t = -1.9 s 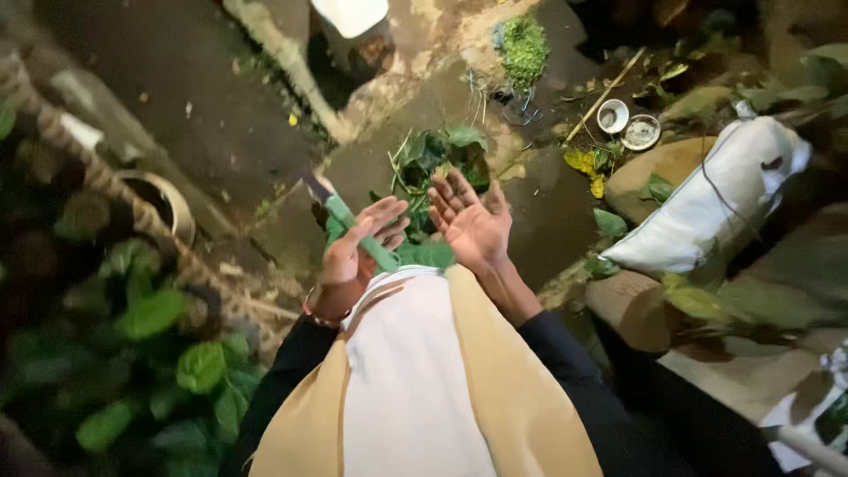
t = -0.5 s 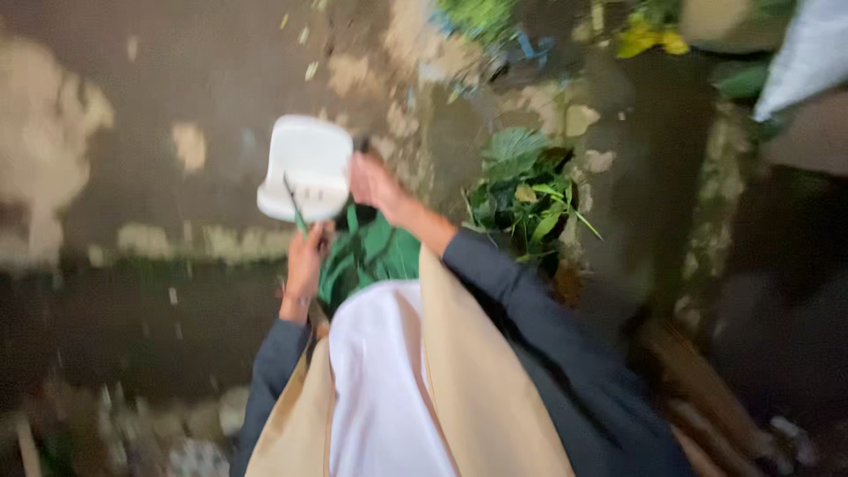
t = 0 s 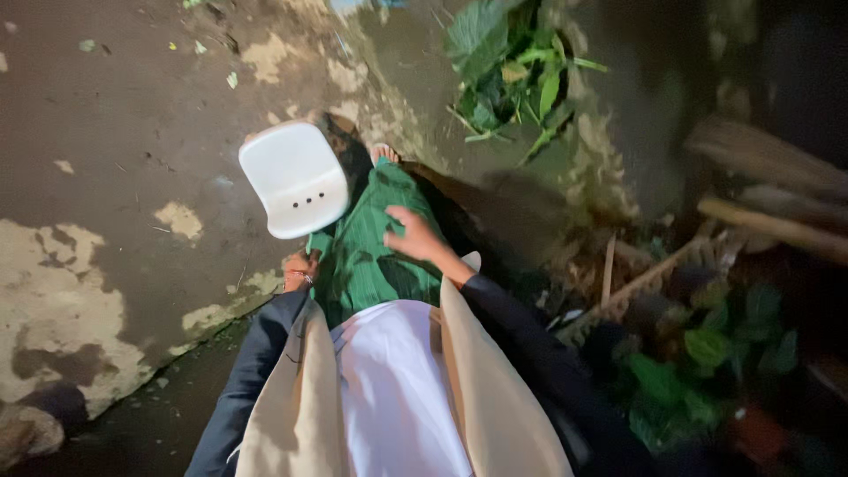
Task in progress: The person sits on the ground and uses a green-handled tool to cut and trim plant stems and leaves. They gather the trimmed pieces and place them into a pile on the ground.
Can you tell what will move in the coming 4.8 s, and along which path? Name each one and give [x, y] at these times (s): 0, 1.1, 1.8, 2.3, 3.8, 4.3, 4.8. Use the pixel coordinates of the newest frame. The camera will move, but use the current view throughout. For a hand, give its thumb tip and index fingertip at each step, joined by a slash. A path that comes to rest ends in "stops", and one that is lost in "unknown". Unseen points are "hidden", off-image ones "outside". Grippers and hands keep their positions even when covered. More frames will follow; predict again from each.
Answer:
green-handled knife: [309, 245] [314, 203] [281, 95] [249, 13] [112, 37] hidden hidden
white plastic stool: [294, 179] [301, 163] [293, 123] [306, 73] hidden hidden hidden
left hand: [330, 229]/[319, 237] [304, 171]/[321, 184] [293, 87]/[286, 78] [251, 23]/[247, 16] [122, 44]/[119, 35] [94, 17]/[96, 18] outside
right hand: [371, 231]/[373, 195] [404, 259]/[391, 250] [428, 221]/[427, 214] [343, 127]/[351, 115] [302, 76]/[308, 49] [422, 106]/[425, 100] [473, 82]/[476, 95]

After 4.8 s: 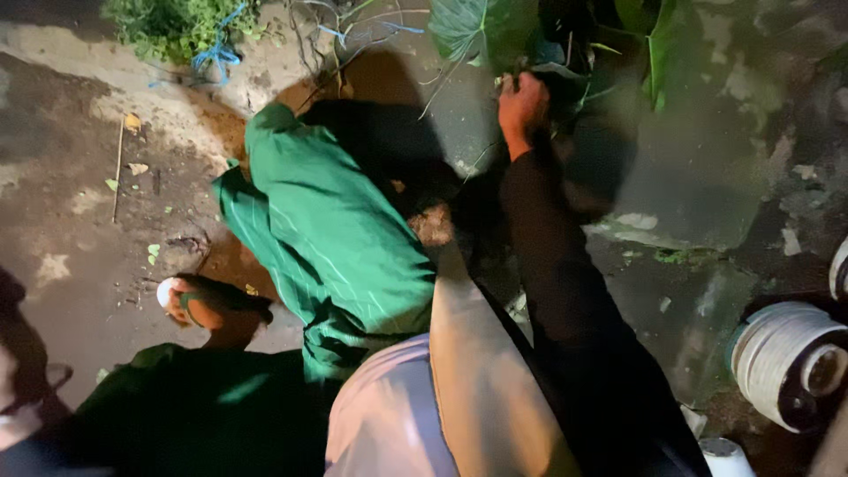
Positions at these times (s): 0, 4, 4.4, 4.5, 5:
bent stem cutting with a green leaf: hidden hidden [118, 97] [136, 125] [188, 149]
left hand: outside/[4, 278] [388, 362]/[420, 320] [140, 170]/[54, 138] [123, 129]/[58, 108] [169, 120]/[176, 121]

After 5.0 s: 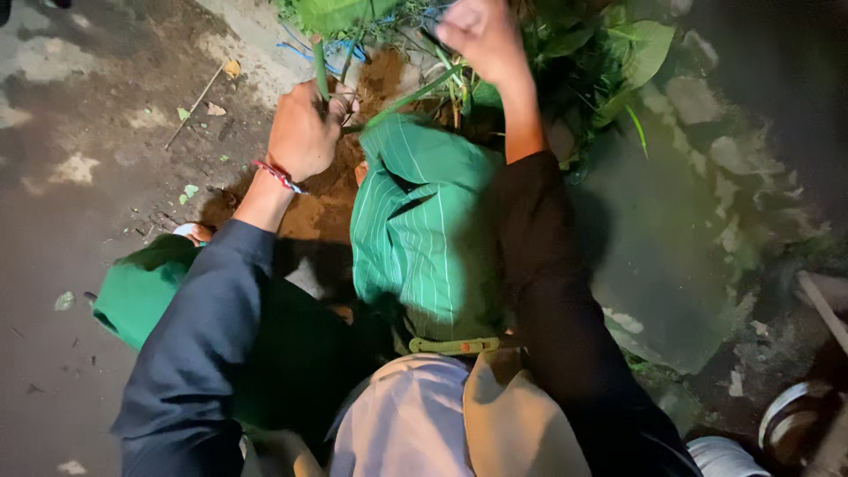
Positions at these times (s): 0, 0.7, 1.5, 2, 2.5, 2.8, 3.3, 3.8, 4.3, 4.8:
bent stem cutting with a green leaf: [347, 117] [379, 116] [259, 115] [105, 72] [22, 39] outside outside [11, 98] [62, 16] [92, 133]
thick stem cutting with a heart-shaped leaf: hidden hidden [587, 36] [503, 2] outside outside outside outside outside outside
left hand: [351, 89]/[349, 91] [364, 65]/[360, 92] [90, 20]/[158, 61] [128, 56]/[119, 90] outside/[127, 36] outside/[174, 23] [155, 11]/[209, 21] [192, 65]/[174, 31] [166, 135]/[155, 88] [417, 282]/[416, 269]
right hand: [427, 33]/[437, 13] [432, 83]/[438, 73] outside unknown

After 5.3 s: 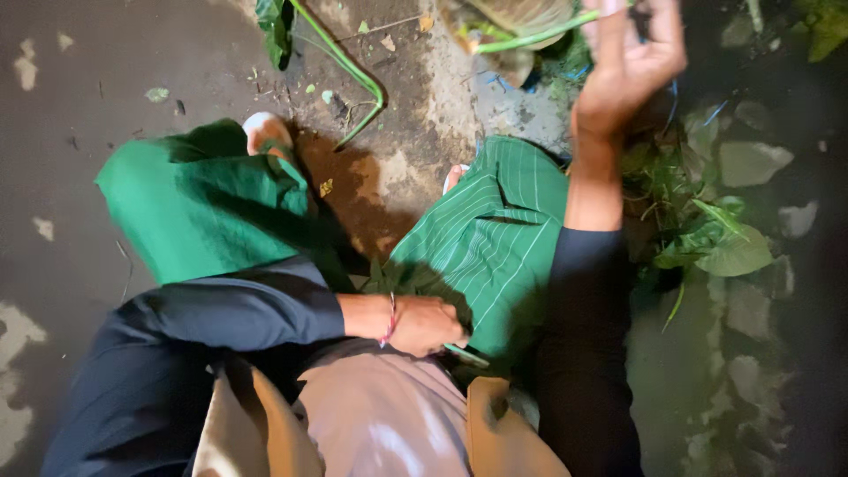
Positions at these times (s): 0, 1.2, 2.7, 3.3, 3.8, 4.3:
green-handled knife: [465, 355] outside hidden hidden hidden hidden
thick stem cutting with a heart-shaped leaf: [530, 37] outside outside [334, 72] [334, 72] [313, 35]
shoot tip cutting with a veined leaf: hidden [410, 13] outside [508, 30] [482, 44] [437, 31]
left hand: [438, 351]/[461, 348] outside [400, 5]/outside unknown
right hand: outside [399, 46]/[411, 17] [422, 15]/[412, 9] outside [491, 38]/[493, 31] [437, 44]/[442, 36]

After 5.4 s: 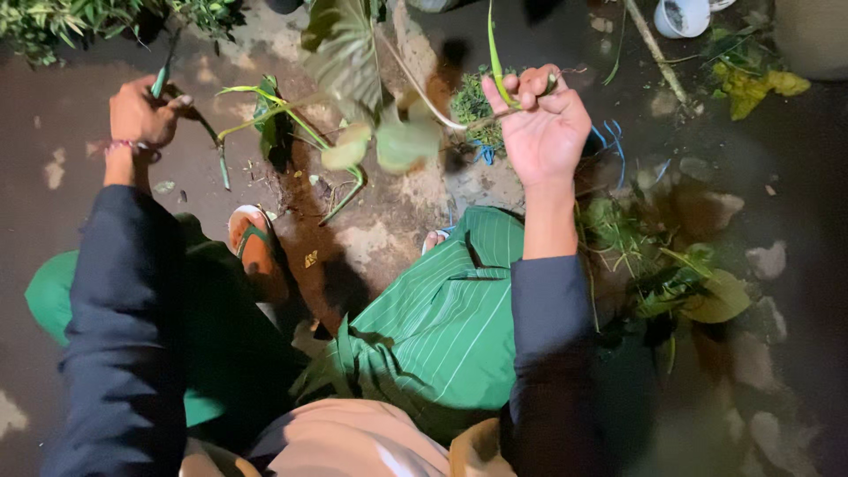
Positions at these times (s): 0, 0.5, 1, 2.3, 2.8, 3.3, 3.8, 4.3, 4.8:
green-handled knife: [163, 73] [180, 142] [234, 146] hidden hidden hidden [268, 113] [259, 122] [286, 130]
thick stem cutting with a heart-shaped leaf: [252, 122] [252, 131] [305, 138] [315, 178] stops
shoot tip cutting with a veined leaf: [464, 117] [468, 110] [481, 108] [426, 104] [324, 98] stops
forked stem cutting with large green leaves: hidden hidden hidden hidden hidden hidden [584, 264] [594, 246] [582, 235]
left hand: [203, 86]/[191, 86] [217, 113]/[217, 118] [258, 113]/[260, 117] [201, 81]/[188, 87] unknown
right hand: [548, 95]/[543, 93] [573, 95]/[547, 102] [563, 85]/[537, 91] [422, 83]/[424, 73] [311, 191]/[306, 156] [339, 214]/[347, 186] [499, 265]/[501, 258] [567, 222]/[564, 244] [529, 211]/[542, 202]

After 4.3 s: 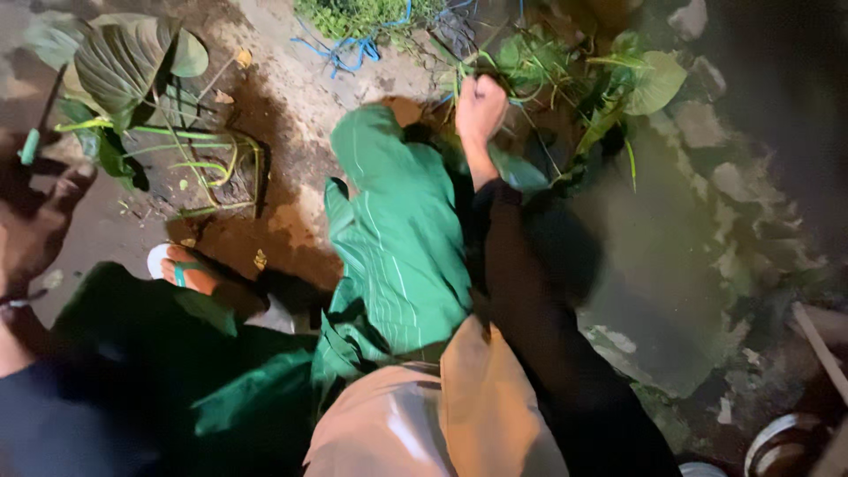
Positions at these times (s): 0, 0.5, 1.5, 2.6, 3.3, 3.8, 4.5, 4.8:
green-handled knife: [34, 135] [80, 127] [104, 122] [76, 74] [141, 120] [110, 124] [86, 129] [33, 144]
forked stem cutting with large green leaves: [501, 77] [487, 73] [471, 60] outside [154, 72] [117, 62] [90, 39] [49, 52]
left hand: [92, 156]/[52, 129] [117, 162]/[79, 130] [132, 160]/[96, 116] [140, 111]/[137, 107] [188, 146]/[199, 163] [157, 141]/[194, 117] [126, 154]/[202, 125] [89, 180]/[172, 144]
right hand: [465, 66]/[474, 92] [427, 74]/[434, 57] [420, 88]/[424, 69] outside [246, 221]/[227, 216] [284, 105]/[262, 75] [189, 37]/outside [295, 36]/[303, 47]

